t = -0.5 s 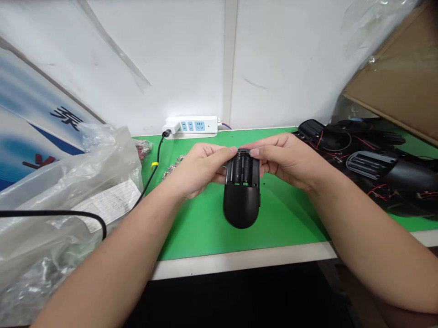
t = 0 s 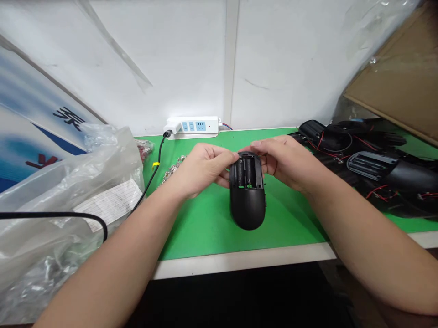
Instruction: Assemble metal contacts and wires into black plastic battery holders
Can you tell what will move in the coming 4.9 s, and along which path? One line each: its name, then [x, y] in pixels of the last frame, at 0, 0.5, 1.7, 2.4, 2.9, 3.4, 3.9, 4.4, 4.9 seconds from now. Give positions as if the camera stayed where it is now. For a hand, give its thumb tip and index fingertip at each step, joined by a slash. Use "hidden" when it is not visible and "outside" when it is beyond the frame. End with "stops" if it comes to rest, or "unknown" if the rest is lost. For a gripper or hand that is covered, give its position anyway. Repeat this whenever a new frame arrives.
black plastic battery holder: [247, 190] [247, 185] [248, 188] [250, 187] [249, 190] [250, 190] [234, 182] [246, 195] [243, 201]
left hand: [242, 156]/[238, 172] [244, 154]/[238, 170] [238, 155]/[223, 177] [239, 157]/[228, 176] [234, 161]/[226, 178] [233, 162]/[226, 178] [230, 155]/[220, 168] [240, 166]/[222, 176] [237, 171]/[221, 178]
right hand: [244, 149]/[243, 160] [246, 147]/[248, 159] [242, 150]/[260, 170] [244, 147]/[264, 167] [243, 149]/[261, 171] [242, 150]/[259, 170] [242, 153]/[247, 168] [244, 158]/[256, 176] [243, 164]/[262, 179]

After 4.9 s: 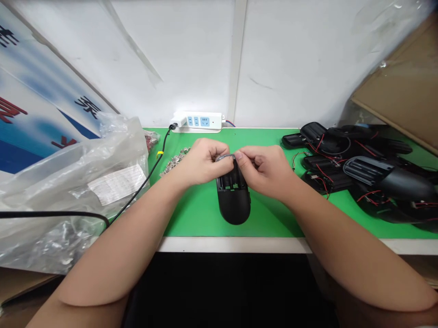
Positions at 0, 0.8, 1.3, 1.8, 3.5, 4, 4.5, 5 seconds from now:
black plastic battery holder: [233, 191] [227, 185] [96, 272] outside hidden hidden hidden hidden
black plastic battery holder with wires: [294, 141] [294, 141] [294, 141] [294, 141] [294, 144] [304, 133] [287, 122] [276, 133]
left hand: [231, 165]/[216, 170] [245, 195]/[217, 171] unknown
right hand: [236, 158]/[252, 173] [230, 152]/[240, 175] [235, 145]/[235, 157] [233, 162]/[234, 167] [284, 153]/[288, 142] [305, 130]/[300, 130] [319, 97]/[311, 93] [297, 101]/[291, 97]

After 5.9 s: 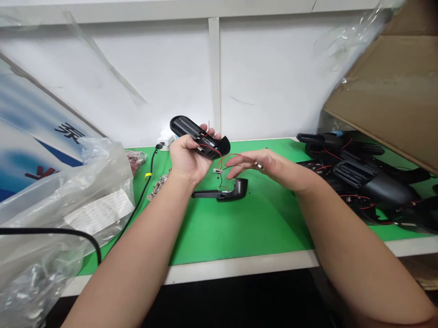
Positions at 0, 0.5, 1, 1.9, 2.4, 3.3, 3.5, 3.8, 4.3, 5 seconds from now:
black plastic battery holder with wires: [200, 138] [204, 139] [191, 133] [199, 138] [206, 147] [225, 127] [227, 129] [240, 151] [238, 152] [247, 165]
black plastic battery holder with wires: [222, 191] [222, 191] [237, 177] [245, 174] [244, 177] [243, 185] stops
left hand: [198, 144]/[205, 129] [200, 144]/[207, 128] [188, 140]/[198, 121] [191, 131]/[207, 125] [191, 110]/[225, 134] [217, 125]/[211, 132] [229, 133]/[230, 140] [235, 145]/[238, 140] [229, 153]/[237, 152] [243, 177]/[231, 177]
right hand: [254, 161]/[225, 170] [227, 178]/[230, 182] [236, 161]/[238, 169] [262, 153]/[253, 154] [246, 149]/[243, 160] [226, 165]/[235, 125] [230, 162]/[239, 118] [244, 158]/[239, 123] [237, 163]/[239, 132] [227, 188]/[227, 146]

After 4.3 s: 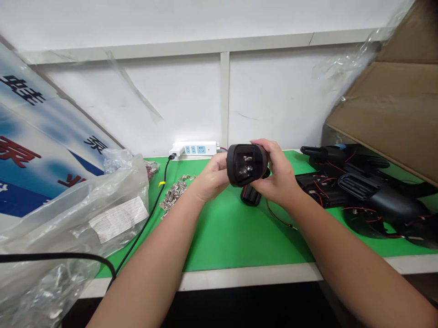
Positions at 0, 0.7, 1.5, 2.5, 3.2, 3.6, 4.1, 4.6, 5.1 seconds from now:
black plastic battery holder with wires: [247, 164] [256, 176] [252, 172] [272, 153] [263, 158] [257, 160] [260, 156] [254, 160] [254, 165]
small metal contact with red wire: hidden hidden hidden [255, 168] [249, 174] [243, 179] [230, 200] [230, 192] [241, 168]
left hand: [240, 166]/[246, 164] [252, 188]/[240, 187] [248, 180]/[239, 185] [257, 167]/[243, 180] [254, 172]/[238, 185] [242, 177]/[241, 183] [221, 197]/[226, 190] [230, 191]/[226, 192] [240, 172]/[240, 174]
right hand: [245, 174]/[248, 147] [237, 197]/[238, 159] [237, 189]/[240, 164] [244, 184]/[250, 150] [242, 189]/[245, 158] [241, 189]/[242, 158] [245, 180]/[245, 157] [241, 185]/[243, 160] [239, 197]/[239, 162]

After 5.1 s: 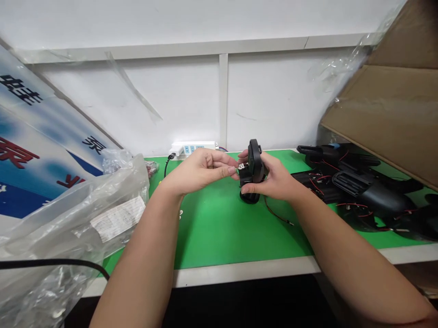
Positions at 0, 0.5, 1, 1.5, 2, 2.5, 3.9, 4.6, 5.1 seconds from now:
black plastic battery holder with wires: [253, 164] [253, 167] [257, 162] [258, 161] [260, 160] [252, 167] [253, 159] [264, 161] [257, 166]
small metal contact with red wire: [241, 167] [245, 177] [248, 171] [248, 170] [248, 170] [245, 174] hidden [253, 165] [248, 172]
left hand: [240, 171]/[240, 172] [242, 181]/[239, 189] [248, 171]/[240, 188] [248, 171]/[240, 187] [247, 171]/[240, 187] [243, 176]/[242, 190] [247, 171]/[244, 172] [252, 171]/[248, 183] [242, 178]/[245, 189]
right hand: [239, 195]/[238, 161] [238, 199]/[234, 167] [240, 194]/[238, 162] [241, 194]/[239, 161] [243, 194]/[239, 161] [237, 193]/[238, 160] [237, 175]/[253, 156] [237, 185]/[245, 161] [240, 200]/[241, 169]

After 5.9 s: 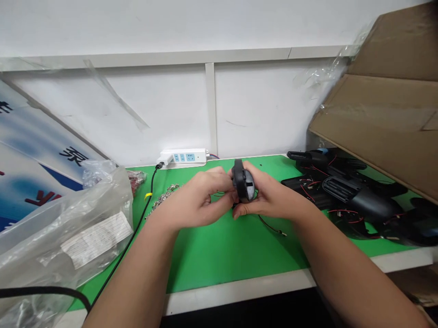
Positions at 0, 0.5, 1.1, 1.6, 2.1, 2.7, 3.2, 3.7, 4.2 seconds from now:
black plastic battery holder with wires: [243, 181] [248, 175] [246, 174] [247, 175] [251, 188] [249, 194] [248, 195] [255, 186] [252, 188]
small metal contact with red wire: [235, 186] [234, 187] [238, 184] [237, 182] [240, 191] hidden hidden [245, 192] hidden
left hand: [230, 199]/[235, 210] [230, 188]/[221, 201] [231, 187]/[230, 202] [231, 187]/[229, 202] [234, 194]/[232, 210] [235, 201]/[234, 218] [234, 203]/[234, 218] [241, 199]/[235, 217] [242, 201]/[240, 217]
right hand: [231, 219]/[230, 182] [231, 211]/[233, 179] [232, 211]/[231, 178] [229, 212]/[231, 179] [229, 214]/[235, 178] [232, 217]/[234, 182] [230, 218]/[233, 183] [234, 229]/[231, 181] [229, 224]/[230, 180]

